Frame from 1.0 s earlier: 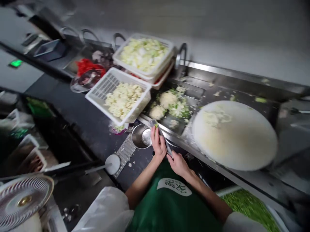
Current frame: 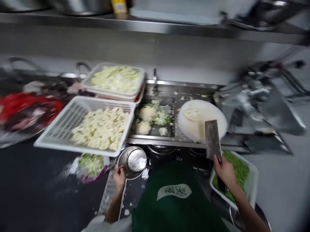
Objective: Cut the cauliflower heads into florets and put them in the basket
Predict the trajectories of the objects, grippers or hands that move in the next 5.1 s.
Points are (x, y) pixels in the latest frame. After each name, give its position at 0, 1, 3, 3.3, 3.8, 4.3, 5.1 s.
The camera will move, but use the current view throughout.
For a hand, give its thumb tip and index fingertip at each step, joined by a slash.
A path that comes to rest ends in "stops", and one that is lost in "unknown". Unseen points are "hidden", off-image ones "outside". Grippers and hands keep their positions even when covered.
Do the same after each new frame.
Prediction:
steel cleaver with black handle: (213, 140) (217, 123) (222, 117) (214, 112) (201, 119) (191, 116) (205, 117)
large cauliflower chunk: (192, 114) (195, 117) (215, 112) stops
small cauliflower chunk: hidden hidden (199, 117) (201, 123) (200, 121) (198, 122) (198, 115)
right hand: (214, 157)/(214, 160) (223, 134)/(221, 137) (227, 128)/(226, 131) (222, 126)/(222, 129) (214, 129)/(212, 131) (203, 125)/(200, 127) (213, 127)/(212, 129)

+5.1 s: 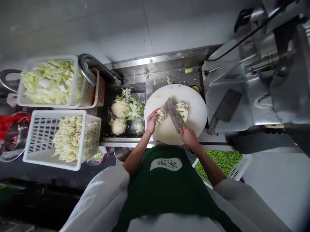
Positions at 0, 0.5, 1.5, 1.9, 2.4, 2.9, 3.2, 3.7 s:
steel cleaver with black handle: (174, 115) (172, 113) (161, 117) (164, 121) (165, 125) (162, 127) (179, 122) (202, 126)
small cauliflower chunk: (160, 116) (160, 120) (156, 122) (156, 123) (156, 124) (155, 125) (163, 119) (171, 117)
left hand: (159, 116)/(162, 111) (159, 123)/(155, 118) (157, 127)/(156, 124) (154, 123)/(153, 123) (152, 124)/(153, 124) (152, 125)/(153, 124) (167, 127)/(160, 115) (170, 121)/(171, 113)
right hand: (180, 130)/(182, 130) (179, 128)/(179, 124) (171, 128)/(172, 127) (178, 134)/(179, 133) (179, 138)/(181, 138) (175, 139)/(177, 139) (187, 139)/(189, 139) (202, 145)/(202, 145)

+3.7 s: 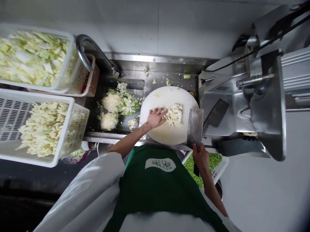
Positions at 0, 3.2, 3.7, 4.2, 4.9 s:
left hand: (166, 120)/(167, 112) (30, 122)/(21, 121) (110, 119)/(113, 116) (163, 114)/(164, 115) (35, 118)/(30, 120)

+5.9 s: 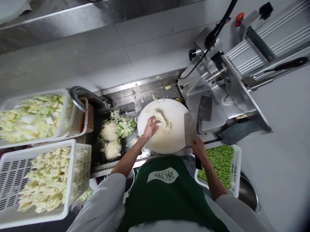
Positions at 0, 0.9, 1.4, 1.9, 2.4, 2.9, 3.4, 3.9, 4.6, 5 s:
steel cleaver with black handle: (190, 129) (189, 127) (168, 121) (159, 117) (171, 120) (171, 120) (169, 120) (171, 121) (160, 111) (163, 110)
large cauliflower chunk: (160, 120) (161, 122) (159, 124) (159, 129) (162, 127) (163, 127) (164, 129) (164, 127) (164, 131) (166, 131)
left hand: (158, 125)/(160, 122) (163, 125)/(165, 118) (159, 124)/(157, 116) (157, 124)/(156, 117) (160, 122)/(160, 120) (161, 121)/(160, 120) (165, 119)/(166, 120) (164, 124)/(164, 123) (162, 126)/(163, 126) (165, 135)/(161, 130)
right hand: (192, 139)/(193, 140) (192, 139)/(193, 140) (172, 132)/(171, 134) (164, 130)/(163, 130) (176, 131)/(176, 132) (177, 133)/(177, 133) (179, 136)/(179, 133) (178, 132)/(179, 132) (166, 125)/(166, 126) (169, 121)/(170, 122)

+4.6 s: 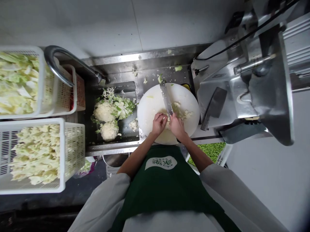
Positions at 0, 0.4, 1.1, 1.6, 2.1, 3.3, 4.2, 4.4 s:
steel cleaver with black handle: (167, 99) (169, 98) (177, 101) (153, 119) (163, 116) (148, 119) (206, 124) (206, 124)
large cauliflower chunk: (167, 122) (168, 122) (156, 123) (157, 132) (152, 128) (155, 134) hidden hidden
handful of cut florets: hidden hidden hidden (170, 119) (170, 119) (170, 119) (177, 115) (177, 115)
left hand: (167, 117)/(167, 117) (167, 127)/(164, 121) (157, 130)/(157, 126) (158, 137)/(159, 134) (152, 134)/(153, 131) (153, 136)/(156, 134) (170, 119)/(171, 112) (172, 117)/(179, 105)
right hand: (170, 117)/(170, 117) (175, 112)/(175, 113) (182, 123)/(183, 122) (166, 136)/(167, 134) (173, 129)/(174, 129) (160, 134)/(160, 132) (203, 141)/(201, 141) (204, 141)/(201, 141)

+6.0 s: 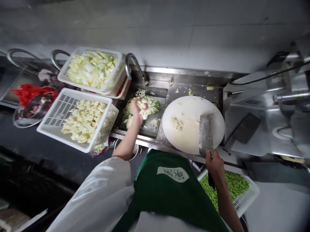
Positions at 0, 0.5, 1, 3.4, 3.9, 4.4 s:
steel cleaver with black handle: (206, 134) (193, 135) (221, 141) (139, 109) stops
handful of cut florets: (143, 108) (74, 117) hidden hidden hidden hidden
left hand: (132, 96)/(140, 98) (75, 107)/(70, 108) (185, 130)/(187, 117) (90, 118)/(91, 118) (89, 120)/(90, 120) (70, 117)/(72, 118)
right hand: (206, 151)/(205, 152) (200, 151)/(201, 153) (221, 161)/(221, 164) unknown

